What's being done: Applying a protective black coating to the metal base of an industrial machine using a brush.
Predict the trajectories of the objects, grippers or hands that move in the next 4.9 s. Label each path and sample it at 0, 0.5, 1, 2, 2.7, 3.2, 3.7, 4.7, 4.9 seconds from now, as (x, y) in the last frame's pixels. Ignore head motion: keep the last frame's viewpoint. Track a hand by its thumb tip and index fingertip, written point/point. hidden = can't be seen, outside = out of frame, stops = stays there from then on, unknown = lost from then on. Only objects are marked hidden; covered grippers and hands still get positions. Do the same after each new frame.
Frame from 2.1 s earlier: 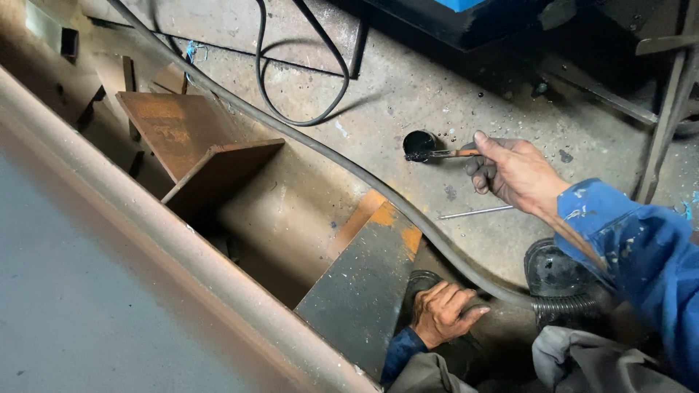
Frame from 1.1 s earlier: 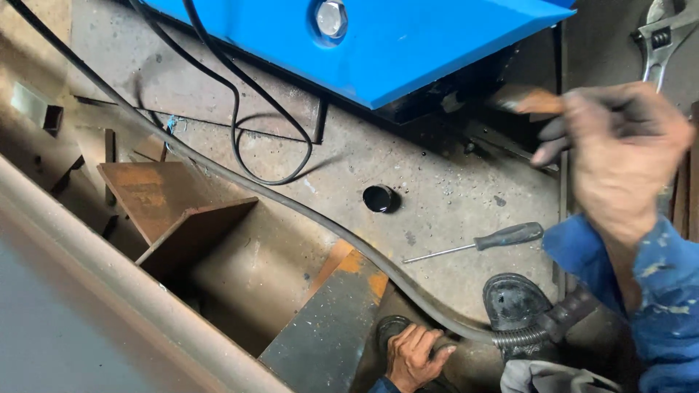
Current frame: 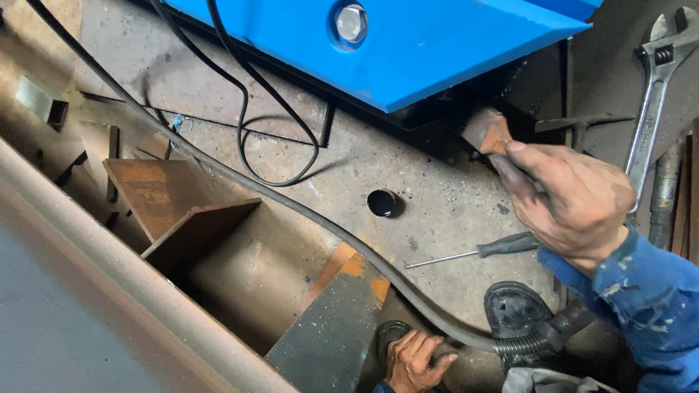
paintbrush with orange wooden handle: (494, 138) (520, 129) (484, 153) (449, 166) (466, 170) (473, 159) (480, 148) (547, 136) (518, 142)
right hand: (499, 164)/(516, 147) (532, 147)/(543, 136) (511, 169)/(501, 161) (463, 180)/(445, 182) (477, 186)/(462, 177) unknown

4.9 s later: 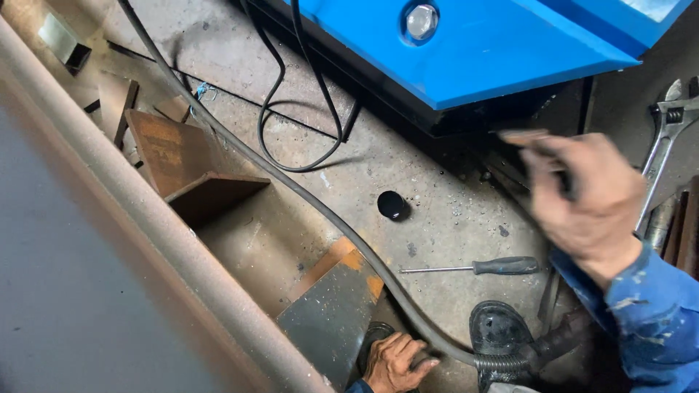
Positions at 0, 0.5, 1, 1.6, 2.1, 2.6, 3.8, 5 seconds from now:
paintbrush with orange wooden handle: (530, 140) (515, 161) (544, 150) (550, 151) (519, 156) (588, 140) (413, 188) (430, 200)
left hand: (433, 362)/(420, 347) (432, 363)/(419, 347) (433, 364)/(418, 347) (433, 362)/(418, 346) (433, 363)/(419, 346) (431, 362)/(418, 344) (450, 354)/(436, 337) (450, 355)/(436, 337)
right hand: (539, 153)/(552, 145) (512, 200)/(511, 181) (552, 168)/(560, 166) (563, 166)/(564, 166) (541, 170)/(540, 165) (614, 169)/(610, 167) (410, 195)/(417, 188) (451, 201)/(443, 199)

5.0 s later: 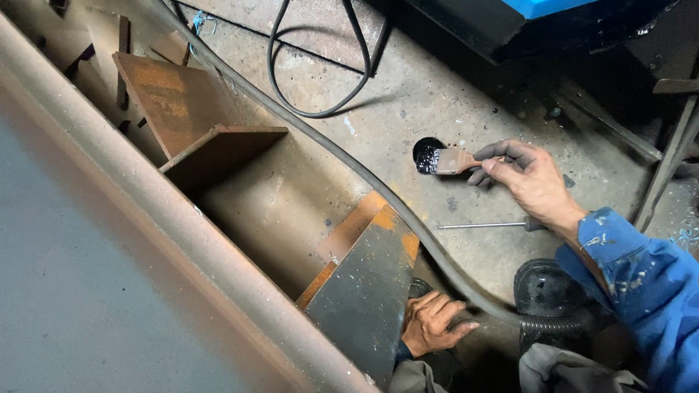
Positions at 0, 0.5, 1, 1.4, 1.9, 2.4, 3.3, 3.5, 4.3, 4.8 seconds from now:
paintbrush with orange wooden handle: (461, 162) (461, 163) (462, 166) (449, 174) (523, 115) (617, 64) (610, 105) (596, 69) (598, 100) (625, 78)
left hand: (475, 324)/(460, 306) (475, 326)/(461, 307) (473, 324)/(458, 306) (472, 325)/(458, 307) (468, 324)/(456, 307) (466, 320)/(452, 304) (460, 322)/(447, 308) stops
right hand: (488, 162)/(477, 159) (486, 168)/(478, 158) (485, 159)/(466, 165) (471, 172)/(450, 181) (528, 143)/(507, 134) (642, 100)/(598, 98) (644, 127)/(618, 141) (621, 96)/(625, 91) (628, 126)/(637, 108) (624, 97)/(631, 96)

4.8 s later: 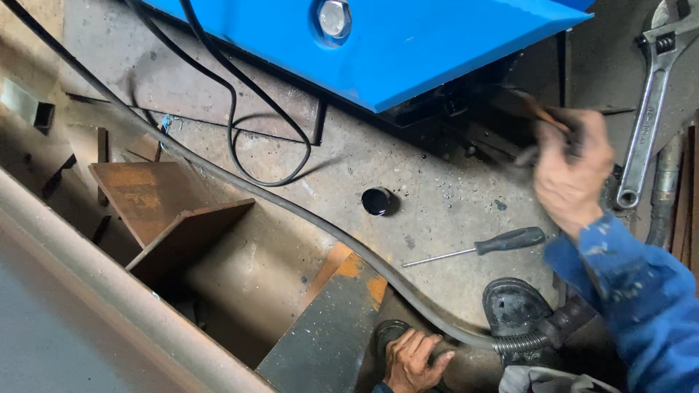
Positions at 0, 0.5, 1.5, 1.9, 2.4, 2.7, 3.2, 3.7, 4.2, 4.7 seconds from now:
paintbrush with orange wooden handle: (535, 110) (499, 115) (515, 137) (463, 146) (467, 136) (494, 138) (530, 125) (517, 101) (504, 114) (540, 113)
right hand: (538, 127)/(545, 124) (514, 121)/(520, 115) (541, 147)/(537, 139) (476, 157)/(462, 144) (482, 155)/(473, 144) (517, 154)/(512, 145) (553, 135)/(557, 124) (574, 110)/(552, 94) (563, 133)/(545, 113) (568, 134)/(573, 123)

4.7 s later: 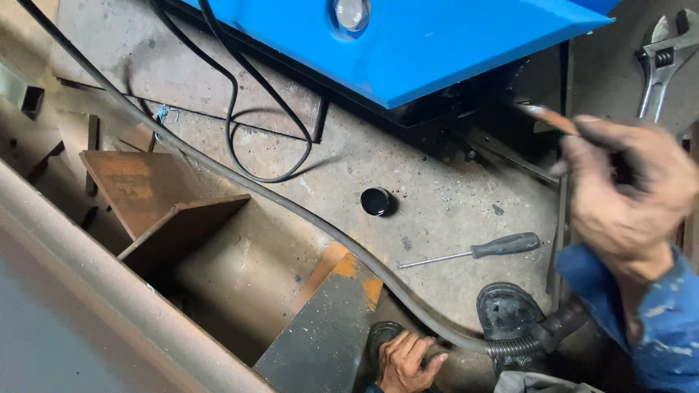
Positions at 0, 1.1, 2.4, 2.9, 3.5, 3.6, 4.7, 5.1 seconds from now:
paintbrush with orange wooden handle: (549, 117) (503, 168) (492, 162) (430, 188) (468, 152) (471, 185) (428, 173) (415, 171)
right hand: (576, 139)/(582, 128) (529, 182)/(527, 176) (514, 171)/(516, 163) (442, 207)/(429, 212) (479, 193)/(463, 184) (480, 219)/(463, 205) (426, 195)/(419, 185) (420, 192)/(420, 189)

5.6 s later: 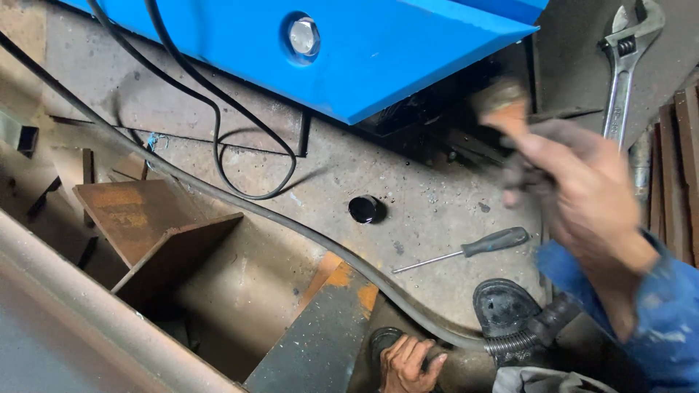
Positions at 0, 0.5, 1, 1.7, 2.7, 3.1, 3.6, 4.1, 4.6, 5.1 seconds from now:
paintbrush with orange wooden handle: (508, 116) (492, 127) (435, 161) (434, 169) (549, 130) (471, 185) (408, 262) (409, 275) (407, 276) (410, 269)
left hand: (442, 355)/(430, 343) (441, 353)/(430, 341) (443, 353)/(431, 341) (442, 354)/(430, 342) (442, 353)/(431, 343) (443, 353)/(431, 344) (429, 347)/(427, 339) (436, 349)/(423, 354) (435, 349)/(423, 361) (461, 354)/(444, 357)
right hand: (527, 141)/(515, 147) (498, 152)/(494, 152) (457, 174)/(462, 172) (450, 180)/(460, 174) (543, 158)/(551, 152) (467, 216)/(471, 205) (416, 283)/(418, 276) (414, 289)/(414, 279) (417, 290)/(416, 280) (427, 289)/(428, 284)

